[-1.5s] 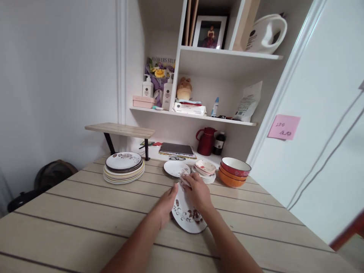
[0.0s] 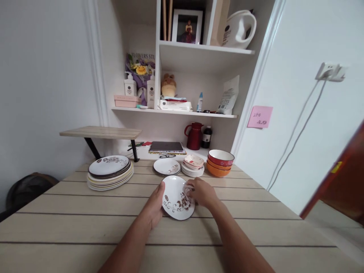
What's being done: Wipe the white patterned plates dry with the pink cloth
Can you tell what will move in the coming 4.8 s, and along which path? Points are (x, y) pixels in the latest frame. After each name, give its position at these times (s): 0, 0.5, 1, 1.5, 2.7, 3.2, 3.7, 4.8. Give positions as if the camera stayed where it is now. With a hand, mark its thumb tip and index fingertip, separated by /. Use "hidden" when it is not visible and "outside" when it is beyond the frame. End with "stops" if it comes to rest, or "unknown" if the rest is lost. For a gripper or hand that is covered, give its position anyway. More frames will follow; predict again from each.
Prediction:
white floral-patterned plate: (178, 198) (177, 201) (174, 196) stops
pink cloth: (188, 191) (174, 183) (171, 201) (184, 187) (168, 195) (181, 194) (176, 196) (169, 202)
left hand: (167, 182)/(172, 182) (160, 182)/(176, 184) (158, 181)/(175, 182) (161, 181)/(169, 180) (160, 181)/(174, 182) (163, 183)/(169, 181) (164, 184)/(168, 179) (156, 181)/(172, 180)
right hand: (191, 193)/(186, 187) (173, 186)/(170, 181) (178, 212)/(167, 209) (186, 189)/(183, 182) (173, 204)/(167, 196) (188, 193)/(178, 185) (179, 201)/(172, 194) (176, 204)/(166, 197)

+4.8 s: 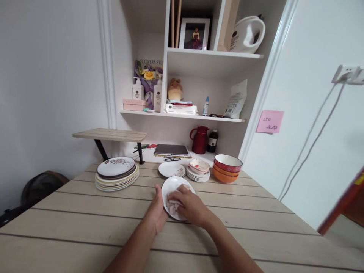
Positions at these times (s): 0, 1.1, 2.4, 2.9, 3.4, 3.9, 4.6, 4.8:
white floral-patterned plate: (179, 198) (181, 202) (179, 206) (182, 204) (178, 202) (179, 200) (185, 207) (185, 209)
pink cloth: (174, 206) (171, 203) (172, 187) (186, 184) (190, 208) (190, 190) (185, 182) (182, 184)
left hand: (162, 184)/(178, 184) (162, 185)/(179, 186) (163, 185)/(174, 185) (170, 186)/(175, 184) (166, 186)/(171, 186) (168, 185)/(171, 184) (174, 187)/(179, 186) (170, 186)/(180, 189)
right hand: (182, 209)/(171, 201) (173, 212)/(167, 207) (172, 195)/(168, 188) (188, 189)/(184, 183) (197, 215)/(188, 210) (191, 194)/(188, 190) (185, 187)/(182, 182) (184, 188)/(180, 184)

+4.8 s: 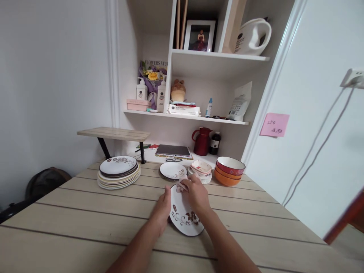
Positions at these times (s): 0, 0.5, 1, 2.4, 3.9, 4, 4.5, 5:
white floral-patterned plate: (185, 210) (183, 211) (182, 207) (184, 204) (182, 191) (180, 190) (175, 200) (175, 200)
pink cloth: (183, 185) (174, 190) (172, 216) (188, 192) (185, 182) (182, 182) (174, 196) (171, 199)
left hand: (170, 186)/(181, 190) (165, 186)/(179, 188) (161, 185)/(178, 191) (174, 188)/(177, 188) (178, 189)/(175, 179) (177, 189)/(174, 178) (168, 188)/(162, 182) (169, 190)/(169, 183)
right hand: (185, 189)/(180, 185) (177, 197)/(170, 193) (178, 222)/(168, 217) (193, 198)/(186, 194) (190, 197)/(183, 183) (188, 198)/(179, 185) (178, 207)/(176, 205) (173, 211)/(174, 207)

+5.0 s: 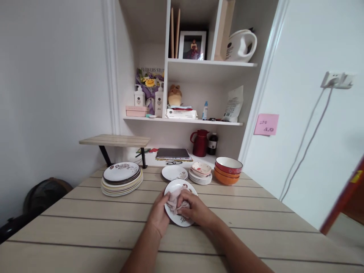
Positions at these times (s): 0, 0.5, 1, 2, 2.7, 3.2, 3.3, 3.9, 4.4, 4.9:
white floral-patterned plate: (180, 202) (184, 204) (182, 203) (183, 202) (190, 211) (188, 206) (187, 206) (183, 204) (189, 208) (185, 204)
pink cloth: (176, 202) (183, 195) (204, 172) (193, 192) (178, 195) (195, 197) (196, 202) (177, 208) (190, 190) (183, 210)
left hand: (173, 194)/(173, 186) (181, 196)/(182, 191) (178, 198)/(176, 194) (181, 198)/(178, 191) (187, 202)/(185, 194) (181, 196)/(182, 193) (180, 196)/(181, 193) (168, 189)/(182, 190) (177, 191)/(184, 192) (169, 189)/(184, 190)
right hand: (179, 214)/(179, 209) (190, 207)/(183, 200) (209, 181)/(206, 176) (194, 196)/(190, 190) (185, 195)/(178, 195) (200, 196)/(195, 193) (200, 202)/(195, 199) (182, 210)/(175, 205) (195, 191)/(191, 186) (187, 210)/(182, 204)

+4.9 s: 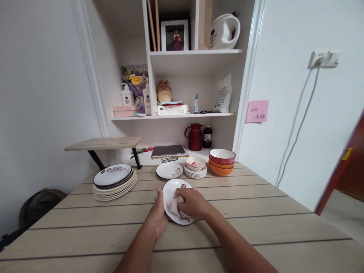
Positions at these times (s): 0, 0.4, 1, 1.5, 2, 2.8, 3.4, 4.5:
white floral-patterned plate: (179, 201) (185, 206) (185, 204) (184, 203) (181, 199) (183, 204) (180, 202) (180, 201)
pink cloth: (177, 207) (184, 188) (181, 186) (174, 213) (191, 188) (176, 189) (185, 211) (178, 188)
left hand: (161, 188)/(177, 187) (169, 189)/(181, 190) (169, 189)/(182, 189) (169, 189)/(180, 191) (173, 193)/(175, 190) (172, 189)/(177, 189) (167, 189)/(175, 188) (166, 190)/(174, 189)
right hand: (181, 206)/(176, 201) (191, 187)/(187, 181) (180, 186)/(180, 184) (176, 222)/(172, 216) (191, 191)/(189, 175) (177, 195)/(174, 189) (189, 219)/(183, 212) (179, 192)/(176, 187)

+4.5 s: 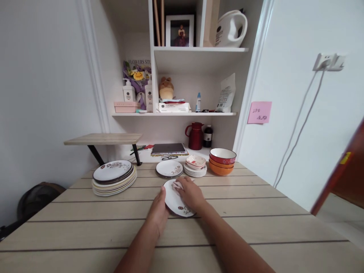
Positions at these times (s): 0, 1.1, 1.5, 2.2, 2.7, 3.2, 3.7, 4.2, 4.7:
pink cloth: (177, 186) (188, 200) (173, 199) (184, 209) (180, 192) (177, 195) (176, 193) (172, 190) (183, 196)
right hand: (178, 189)/(176, 184) (187, 203)/(187, 197) (177, 208)/(173, 202) (185, 217)/(182, 211) (182, 196)/(178, 190) (182, 202)/(175, 195) (181, 200)/(175, 189) (178, 193)/(172, 190) (186, 199)/(182, 193)

